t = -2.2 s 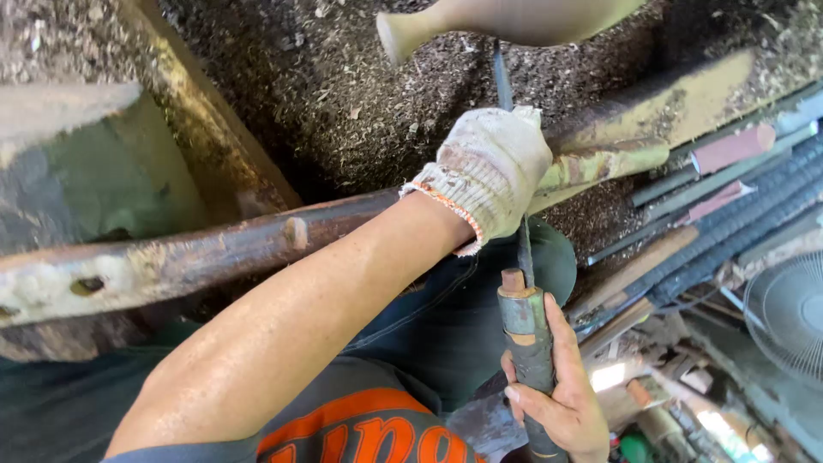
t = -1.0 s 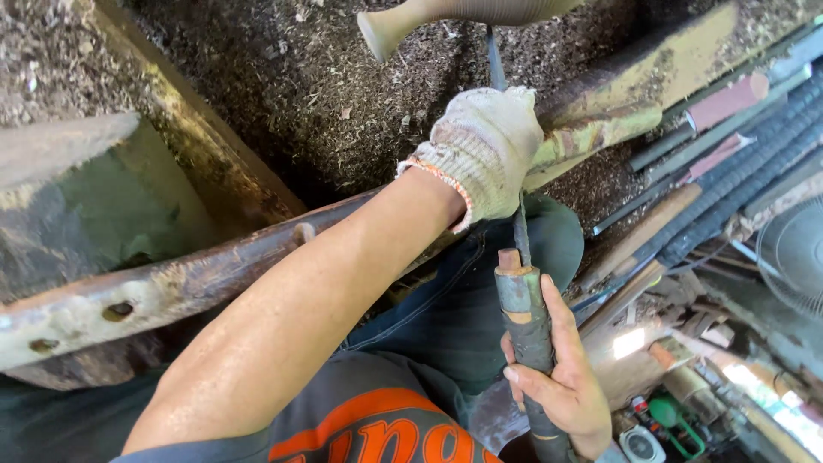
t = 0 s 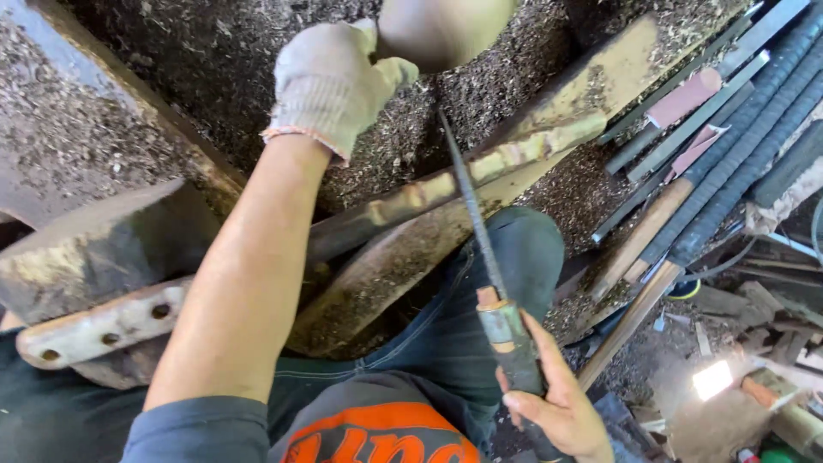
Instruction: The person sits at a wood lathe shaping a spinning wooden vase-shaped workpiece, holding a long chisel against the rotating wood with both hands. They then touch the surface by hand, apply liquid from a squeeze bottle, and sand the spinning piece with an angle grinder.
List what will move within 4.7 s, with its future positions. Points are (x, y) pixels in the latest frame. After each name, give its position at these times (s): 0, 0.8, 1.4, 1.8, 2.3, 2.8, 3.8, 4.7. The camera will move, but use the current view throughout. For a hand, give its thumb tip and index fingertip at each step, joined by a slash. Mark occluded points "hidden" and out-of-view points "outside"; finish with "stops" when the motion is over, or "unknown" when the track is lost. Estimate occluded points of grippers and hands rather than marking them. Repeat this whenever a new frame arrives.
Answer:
long chisel with black-wrapped handle: (504, 328) (542, 323) (544, 319) (542, 311) (534, 281) (520, 284) (695, 334) (648, 300)
notched wooden tool-rest pole: (328, 237) (328, 237) (328, 237) (328, 237) (328, 237) (328, 237) (328, 237) (336, 217)
left hand: (418, 77)/(366, 60) (430, 88)/(377, 13) (383, 85)/(351, 77) (476, 176)/(509, 142) (471, 187)/(465, 163) (476, 190)/(472, 157) (483, 77)/outside (405, 252)/(341, 228)
right hand: (508, 402)/(521, 317) (558, 393)/(550, 310) (563, 384)/(557, 305) (570, 387)/(560, 299) (560, 355)/(552, 273) (537, 360)/(541, 279) (658, 394)/(679, 306) (683, 368)/(661, 283)

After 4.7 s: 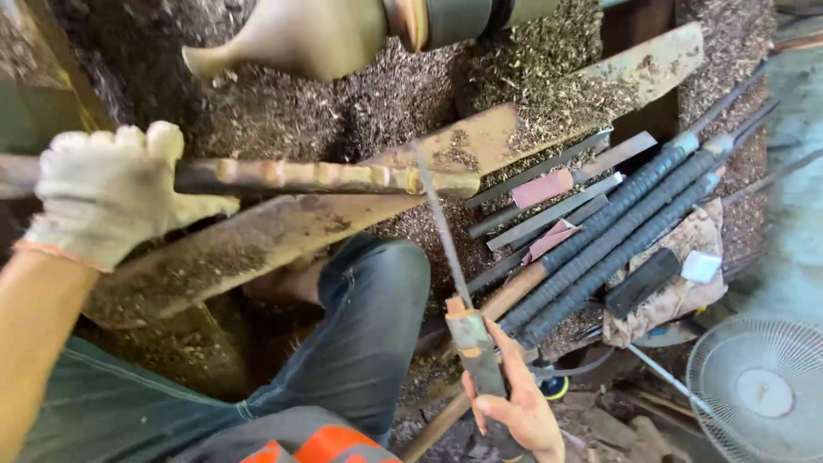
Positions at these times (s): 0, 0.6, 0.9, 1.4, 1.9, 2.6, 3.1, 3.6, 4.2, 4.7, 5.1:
long chisel with black-wrapped handle: (469, 334) (510, 309) (514, 317) (496, 297) (492, 298) (514, 298) (512, 280) (514, 280) (511, 278) (516, 276) (522, 273)
notched wooden tool-rest pole: (186, 176) (265, 176) (298, 171) stops
left hand: (230, 216)/(160, 166) (392, 150)/(443, 119) (426, 140)/(439, 104) (415, 164)/(413, 137) (417, 160)/(414, 135) (434, 111)/(410, 91) (430, 122)/(421, 116) (430, 117)/(422, 116) (429, 115)/(420, 111) (427, 128)/(420, 120) (428, 133)/(419, 116)
right hand: (479, 403)/(487, 324) (511, 339)/(514, 262) (512, 344)/(511, 266) (490, 316)/(493, 247) (482, 320)/(491, 249) (519, 309)/(517, 255) (508, 322)/(514, 251) (505, 318)/(512, 251) (502, 324)/(511, 248) (511, 322)/(516, 249) (524, 320)/(521, 245)

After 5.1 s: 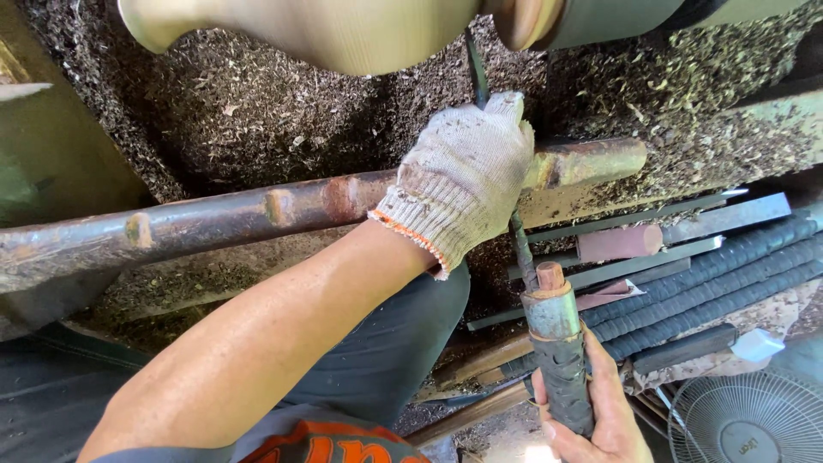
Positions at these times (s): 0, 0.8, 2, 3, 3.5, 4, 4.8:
long chisel with black-wrapped handle: (552, 315) outside (785, 285) stops
notched wooden tool-rest pole: (304, 203) (304, 203) (246, 207) (264, 164) stops
dark pointed flat steel scraper: (637, 215) (637, 215) (616, 266) (498, 129) (498, 127) (472, 138) (445, 126)
left hand: (512, 160)/(508, 130) (554, 27)/outside (449, 263)/(459, 181) (496, 25)/(502, 49) (502, 25)/(502, 44) (496, 24)/(498, 38) (482, 17)/(485, 42)
right hand: (548, 427)/(577, 326) outside (541, 316)/(571, 292) (516, 199)/(538, 159) (516, 196)/(539, 160) (467, 216)/(495, 177) (420, 202)/(450, 156)

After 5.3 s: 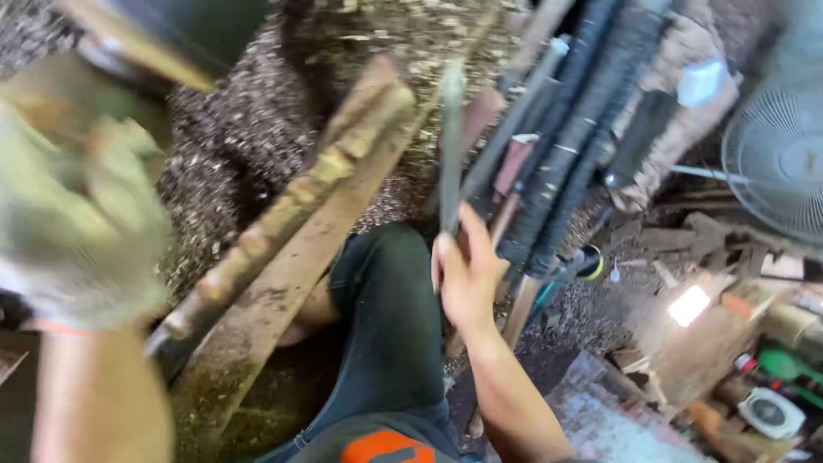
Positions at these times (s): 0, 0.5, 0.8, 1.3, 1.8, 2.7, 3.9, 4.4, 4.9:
notched wooden tool-rest pole: (180, 328) (180, 328) (155, 310) (153, 327) stops
dark pointed flat steel scraper: (450, 161) (429, 73) stops
narrow flat steel scraper with bright tip: (514, 118) (514, 118) (491, 118) (318, 184) (253, 158) (254, 162) (252, 168) (246, 161) (246, 158)
left hand: (141, 128)/(159, 136) (156, 157)/(66, 121) (269, 194)/(233, 192) (159, 162)/(208, 150) (164, 100)/(197, 112) (171, 99)/(205, 121) (174, 101)/(198, 116) (159, 99)/(185, 111) (162, 95)/(188, 110)
right hand: (442, 239)/(453, 201) (443, 183)/(483, 143) (478, 161)/(492, 125) (361, 235)/(358, 201) (291, 205)/(265, 168) (285, 208)/(273, 174) (279, 231)/(276, 188) (283, 214)/(267, 175) (279, 209)/(258, 171)

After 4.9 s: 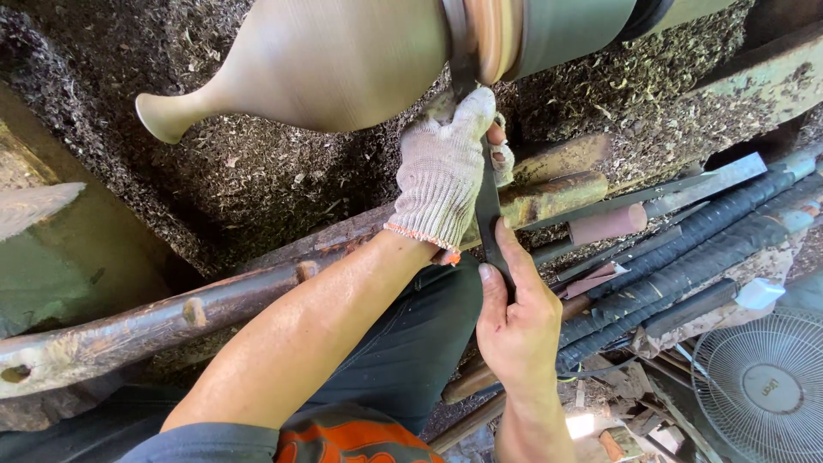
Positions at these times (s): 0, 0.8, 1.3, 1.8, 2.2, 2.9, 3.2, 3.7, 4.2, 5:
notched wooden tool-rest pole: (289, 279) (289, 279) (289, 279) (289, 279) (289, 279) (244, 297) (171, 327) (196, 311) stops
narrow flat steel scraper with bright tip: (485, 193) (482, 195) (471, 202) (468, 214) (625, 280) (630, 244) stops
wide flat steel scraper: (651, 211) (651, 211) (651, 211) (651, 211) (651, 211) (650, 215) (693, 298) (435, 265) (444, 281) (436, 266)
left hand: (490, 96)/(494, 124) (484, 95)/(486, 125) (475, 98)/(480, 115) (511, 181)/(483, 139) (524, 157)/(524, 29) (421, 329)/(379, 270) (344, 351)/(304, 298) (409, 186)/(423, 174) (412, 168)/(420, 148) (389, 134)/(387, 144)
right hand: (485, 267)/(503, 226) (481, 267)/(497, 227) (470, 275)/(486, 228) (504, 326)/(530, 289) (601, 335)/(627, 322) (578, 246)/(616, 245) (607, 360)/(617, 344) (440, 368)/(458, 334) (457, 369)/(424, 371) (450, 365)/(448, 325)

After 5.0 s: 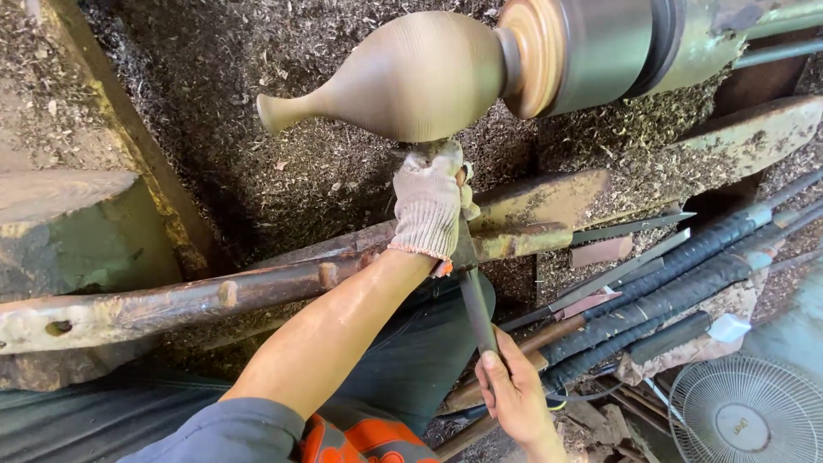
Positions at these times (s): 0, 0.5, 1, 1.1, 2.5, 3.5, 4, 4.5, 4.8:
wide flat steel scraper: (469, 270) (472, 266) (471, 269) (472, 269) (509, 256) (491, 269) (499, 259) (507, 257) (527, 243)
left hand: (457, 149)/(452, 157) (464, 145)/(464, 158) (457, 151)/(462, 161) (452, 156)/(456, 166) (483, 130)/(487, 145) (457, 140)/(456, 149) (473, 131)/(470, 147) (484, 130)/(489, 144) (490, 125)/(489, 136)
right hand: (486, 354)/(481, 322) (485, 356)/(487, 322) (490, 355)/(488, 323) (494, 353)/(489, 322) (554, 358)/(557, 314) (533, 348)/(528, 308) (543, 355)/(544, 311) (549, 353)/(553, 311) (587, 326)/(582, 288)

